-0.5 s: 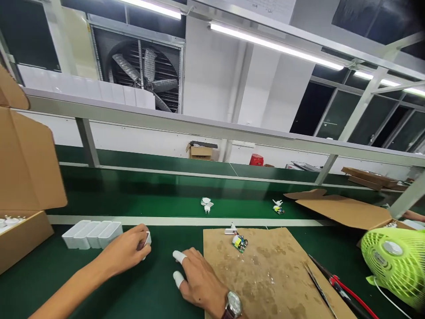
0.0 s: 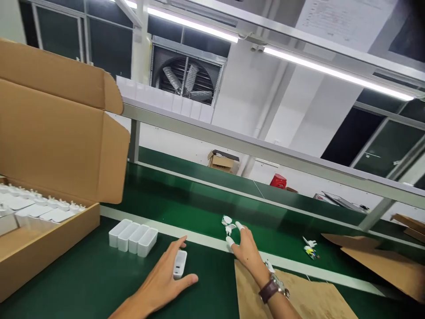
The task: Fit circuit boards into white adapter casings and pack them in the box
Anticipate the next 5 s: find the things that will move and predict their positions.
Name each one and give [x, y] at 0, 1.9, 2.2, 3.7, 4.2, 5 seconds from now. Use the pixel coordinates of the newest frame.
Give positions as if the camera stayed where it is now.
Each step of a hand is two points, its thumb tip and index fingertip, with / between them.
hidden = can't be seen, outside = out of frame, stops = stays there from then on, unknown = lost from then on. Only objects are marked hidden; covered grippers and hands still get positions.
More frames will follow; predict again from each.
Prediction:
white adapter casing: [179, 264] hidden [179, 266] [182, 273] [183, 269] [188, 283]
circuit board with white plug cap: [310, 251] hidden hidden [211, 285] [201, 289] [208, 274]

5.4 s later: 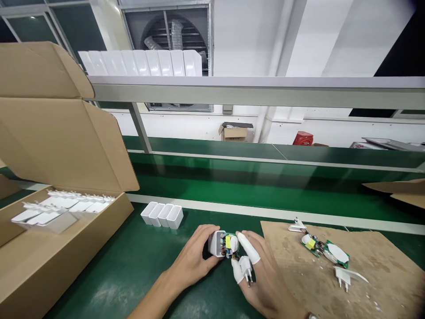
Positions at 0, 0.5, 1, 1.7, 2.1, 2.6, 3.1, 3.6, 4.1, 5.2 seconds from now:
white adapter casing: [216, 244] [218, 246] [218, 245] [219, 245] [221, 247] [226, 253] [221, 252] [224, 253] [225, 252] [230, 250]
circuit board with white plug cap: [229, 245] [228, 245] [229, 245] [229, 244] [230, 246] [224, 248] [221, 248] [225, 250] [225, 250] [233, 247]
left hand: [217, 252]/[220, 231] [220, 253]/[224, 232] [221, 253]/[225, 232] [220, 253]/[224, 231] [223, 256]/[227, 234] [218, 253]/[225, 230] [221, 257]/[214, 219] [223, 261]/[218, 221] [223, 259]/[218, 221] [227, 264]/[222, 225]
right hand: [246, 263]/[238, 236] [246, 265]/[237, 238] [249, 267]/[238, 237] [250, 267]/[237, 237] [245, 267]/[234, 241] [238, 260]/[227, 246] [234, 261]/[221, 251] [237, 262]/[226, 249] [233, 260]/[224, 249] [236, 251]/[243, 232]

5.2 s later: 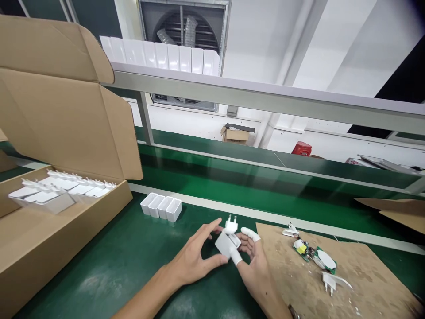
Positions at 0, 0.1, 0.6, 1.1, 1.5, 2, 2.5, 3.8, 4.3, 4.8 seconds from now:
white adapter casing: [226, 245] [229, 245] [227, 252] [227, 248] [228, 248] [234, 218] [252, 219] [251, 223] stops
white adapter casing: [174, 210] [174, 210] [174, 210] [174, 210] [174, 210] [174, 210] [174, 210] [211, 239] [203, 240] [203, 242]
circuit board with white plug cap: [230, 243] [230, 245] [228, 251] [228, 246] [229, 247] [235, 217] [253, 218] [251, 222] stops
circuit board with white plug cap: [325, 260] [325, 260] [325, 260] [325, 260] [325, 260] [325, 260] [325, 260] hidden [230, 258] [225, 253]
left hand: [223, 258]/[221, 220] [219, 246]/[225, 226] [229, 260]/[230, 251] [233, 254]/[231, 249] [231, 260]/[235, 256] [238, 225]/[239, 220] [250, 226]/[255, 216] [218, 250]/[213, 244] [209, 251]/[205, 238] [207, 261]/[206, 220]
right hand: [232, 247]/[240, 230] [229, 253]/[242, 227] [224, 261]/[233, 227] [227, 263]/[233, 226] [225, 263]/[232, 226] [226, 260]/[227, 251] [223, 268]/[224, 261] unknown

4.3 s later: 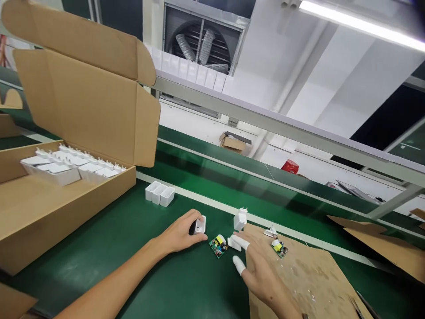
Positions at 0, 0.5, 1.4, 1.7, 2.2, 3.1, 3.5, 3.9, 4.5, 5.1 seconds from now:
white adapter casing: [200, 226] [200, 228] [208, 227] [210, 228] [211, 229] [220, 234] stops
circuit board with white plug cap: [219, 245] [214, 243] [217, 233] [217, 233] [217, 233] [219, 234] [214, 234] stops
left hand: [204, 235]/[202, 225] [202, 243]/[204, 211] [207, 237]/[212, 210] [208, 237]/[215, 213] [208, 237]/[217, 213] [210, 245]/[217, 215] [212, 238]/[213, 212] [217, 246]/[210, 208] [213, 236]/[213, 209] [214, 243]/[213, 210]
right hand: [240, 257]/[233, 237] [222, 252]/[220, 230] [227, 245]/[228, 225] [227, 245]/[227, 226] [228, 246]/[227, 225] [224, 246]/[224, 229] [225, 243]/[218, 232] [223, 244]/[216, 236] [222, 246]/[216, 236] [221, 244]/[216, 231]

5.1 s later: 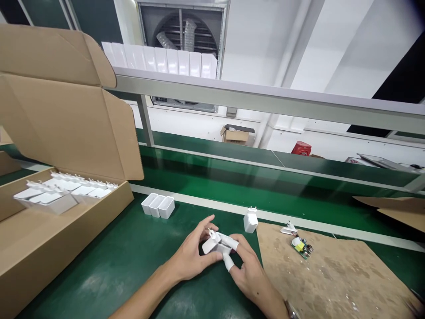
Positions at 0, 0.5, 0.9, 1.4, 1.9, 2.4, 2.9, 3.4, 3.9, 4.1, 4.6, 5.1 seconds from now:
white adapter casing: [222, 247] [224, 244] [223, 242] [217, 255] [216, 258] [219, 261] [218, 260] [216, 249] [240, 214] [241, 217] stops
white adapter casing: [167, 207] [167, 207] [167, 207] [167, 207] [167, 207] [167, 207] [167, 207] [167, 207] [167, 207] [167, 207] [167, 207] [177, 203]
circuit board with white plug cap: [222, 245] [224, 244] [225, 239] [218, 253] [218, 258] [219, 260] [218, 258] [216, 248] [240, 212] [241, 216] stops
left hand: [220, 257]/[215, 217] [226, 260]/[222, 228] [222, 253]/[216, 219] [226, 265]/[224, 252] [221, 272]/[228, 251] [226, 270]/[223, 255] [226, 274]/[228, 265] [222, 257]/[219, 250] [250, 219]/[246, 214] [234, 217]/[233, 204] [182, 208]/[181, 210] [181, 209]/[181, 211]
right hand: [229, 257]/[221, 242] [233, 244]/[223, 245] [228, 248]/[227, 237] [220, 271]/[228, 229] [219, 274]/[223, 231] [213, 284]/[220, 231] [213, 283]/[223, 232] [216, 280]/[223, 236] [222, 270]/[220, 256] [222, 271]/[220, 260] [223, 270]/[218, 262] [303, 247]/[299, 235]

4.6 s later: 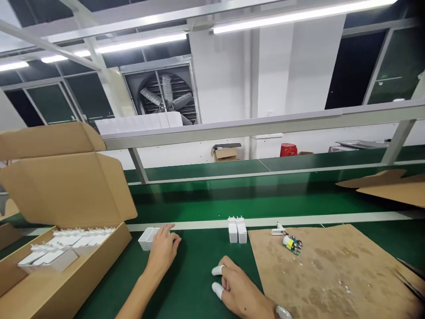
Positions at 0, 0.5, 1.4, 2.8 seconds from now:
white adapter casing: [163, 237] [172, 232] [190, 256] [198, 255]
circuit board with white plug cap: [292, 244] [293, 242] [215, 295] [220, 269]
left hand: [177, 236]/[177, 238] [175, 237]/[177, 239] [194, 267]/[201, 257] [200, 271]/[198, 236]
right hand: [220, 286]/[214, 281] [286, 244]/[285, 233] [228, 311]/[204, 278] [229, 278]/[219, 252]

